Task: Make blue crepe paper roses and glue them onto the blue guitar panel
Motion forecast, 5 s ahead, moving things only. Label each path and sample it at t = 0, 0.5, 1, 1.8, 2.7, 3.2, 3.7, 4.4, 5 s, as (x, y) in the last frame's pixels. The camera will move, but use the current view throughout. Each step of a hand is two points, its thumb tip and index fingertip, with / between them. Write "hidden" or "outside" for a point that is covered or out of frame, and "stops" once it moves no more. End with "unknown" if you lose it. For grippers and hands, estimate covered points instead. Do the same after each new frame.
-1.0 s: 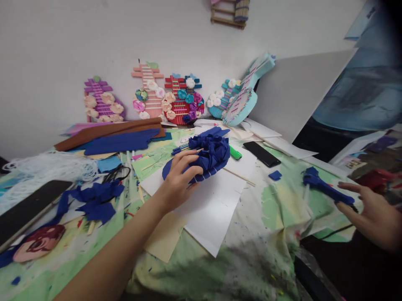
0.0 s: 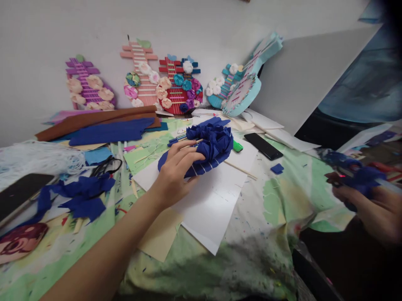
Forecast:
blue hot glue gun: (358, 176) (263, 185) (247, 182) (246, 185) (251, 190) (257, 192) (253, 185) (250, 181) (255, 179)
left hand: (198, 170)/(205, 163) (200, 170)/(207, 163) (202, 171)/(210, 164) (201, 172)/(210, 165) (200, 174)/(209, 151) (199, 174)/(210, 149) (200, 173)/(209, 151) (201, 175)/(211, 151) (204, 174)/(215, 150)
right hand: (333, 186)/(333, 185) (254, 205)/(244, 197) (244, 199)/(240, 200) (244, 199)/(242, 199) (252, 204)/(251, 202) (255, 204)/(253, 205) (249, 201)/(247, 202) (246, 196)/(243, 196) (249, 196)/(253, 203)

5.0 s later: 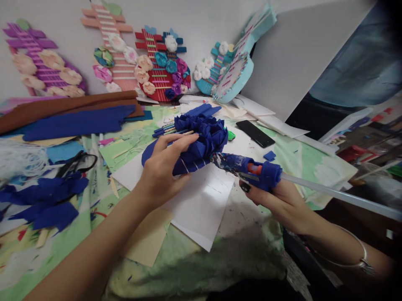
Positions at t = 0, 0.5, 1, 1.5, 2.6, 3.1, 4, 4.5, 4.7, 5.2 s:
blue guitar panel with crepe paper roses: (185, 145) (189, 143) (190, 143) (189, 143) (189, 145) (184, 148) (184, 147) (184, 149) (182, 149) (176, 119)
blue hot glue gun: (252, 171) (255, 158) (254, 158) (258, 157) (292, 168) (306, 165) (315, 164) (322, 163) stops
left hand: (194, 167)/(205, 137) (194, 167)/(195, 134) (194, 168)/(193, 135) (196, 168)/(191, 130) (191, 168)/(192, 133) (188, 169)/(203, 143) (185, 172)/(209, 157) (199, 179)/(194, 137) (198, 176)/(189, 139) (187, 161)/(179, 158)
right hand: (244, 187)/(248, 194) (245, 175)/(245, 181) (245, 173)/(253, 189) (248, 172)/(244, 182) (279, 184)/(267, 187) (299, 176)/(306, 172) (283, 161)/(275, 152) (218, 174)/(212, 172) (210, 168)/(207, 162) (205, 162)/(208, 150)

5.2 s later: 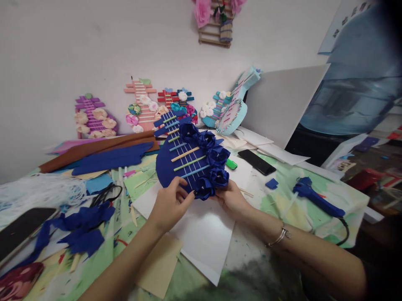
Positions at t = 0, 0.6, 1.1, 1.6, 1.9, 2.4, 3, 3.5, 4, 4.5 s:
blue guitar panel with crepe paper roses: (187, 157) (185, 156) (186, 155) (189, 154) (189, 153) (188, 155) (189, 154) (182, 160) (184, 174) (184, 181)
left hand: (195, 192)/(188, 188) (194, 187)/(192, 187) (196, 192)/(193, 187) (196, 190)/(194, 181) (198, 198)/(198, 180) (197, 196)/(199, 184) (200, 194)/(200, 184) (196, 190)/(198, 182) (196, 189)/(195, 183) (201, 184)/(204, 181)
right hand: (210, 192)/(212, 180) (211, 192)/(212, 182) (212, 194)/(212, 182) (214, 193)/(214, 182) (214, 194)/(214, 182) (214, 194)/(213, 183) (213, 195)/(212, 183) (210, 196)/(209, 184) (212, 202)/(208, 189) (221, 202)/(223, 203)

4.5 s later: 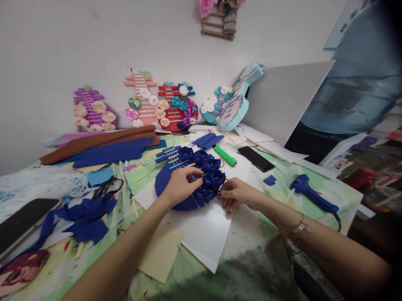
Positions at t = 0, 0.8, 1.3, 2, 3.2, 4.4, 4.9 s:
left hand: (201, 179)/(204, 176) (204, 180)/(209, 178) (202, 177)/(206, 176) (203, 178)/(207, 177) (204, 190)/(197, 197) (202, 196)/(194, 196) (200, 196)/(191, 195)
right hand: (221, 196)/(222, 198) (213, 183)/(212, 180) (215, 183)/(211, 180) (213, 179)/(213, 181) (206, 183)/(201, 185) (207, 181)/(205, 184) (210, 182)/(210, 187)

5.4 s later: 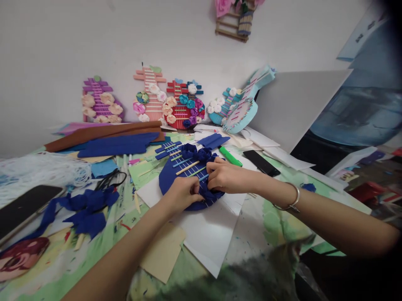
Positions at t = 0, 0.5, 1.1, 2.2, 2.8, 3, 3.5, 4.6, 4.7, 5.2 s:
blue guitar panel with crepe paper roses: (188, 171) (189, 170) (189, 170) (184, 143) (191, 142) (191, 142) (191, 142) (194, 160) (193, 164) (193, 168)
left hand: (201, 198)/(195, 195) (201, 199)/(195, 196) (201, 199)/(195, 196) (172, 160)/(161, 156) (176, 160)/(165, 156) (177, 161)/(166, 156) (177, 161)/(166, 155) (183, 170)/(176, 168) (181, 173)/(174, 176) (207, 168)/(206, 167)
right hand: (211, 188)/(220, 193) (210, 189)/(220, 192) (210, 190)/(220, 193) (239, 154)/(237, 158) (219, 168)/(227, 177) (222, 165)/(229, 176) (224, 163)/(230, 177) (217, 170)/(216, 170) stops

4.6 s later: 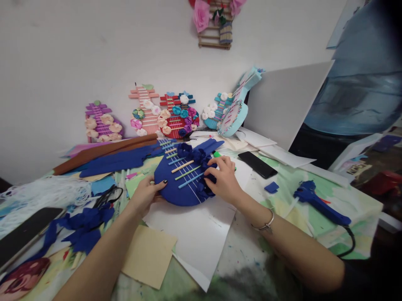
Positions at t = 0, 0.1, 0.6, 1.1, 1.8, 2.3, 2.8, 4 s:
blue guitar panel with crepe paper roses: (183, 169) (183, 173) (182, 177) (183, 177) (184, 178) (185, 177) (184, 173) (166, 151)
left hand: (171, 180)/(167, 179) (171, 184)/(166, 186) (196, 176)/(196, 175) (199, 177)/(202, 179) (199, 175)/(199, 178) (188, 173)/(184, 176) (167, 185)/(161, 184) (153, 171)/(145, 169)
right hand: (207, 176)/(206, 176) (207, 178)/(205, 178) (206, 177)/(205, 178) (206, 178)/(206, 178) (207, 176)/(206, 176) (217, 162)/(216, 165) (217, 159)/(218, 160) (204, 170)/(205, 176)

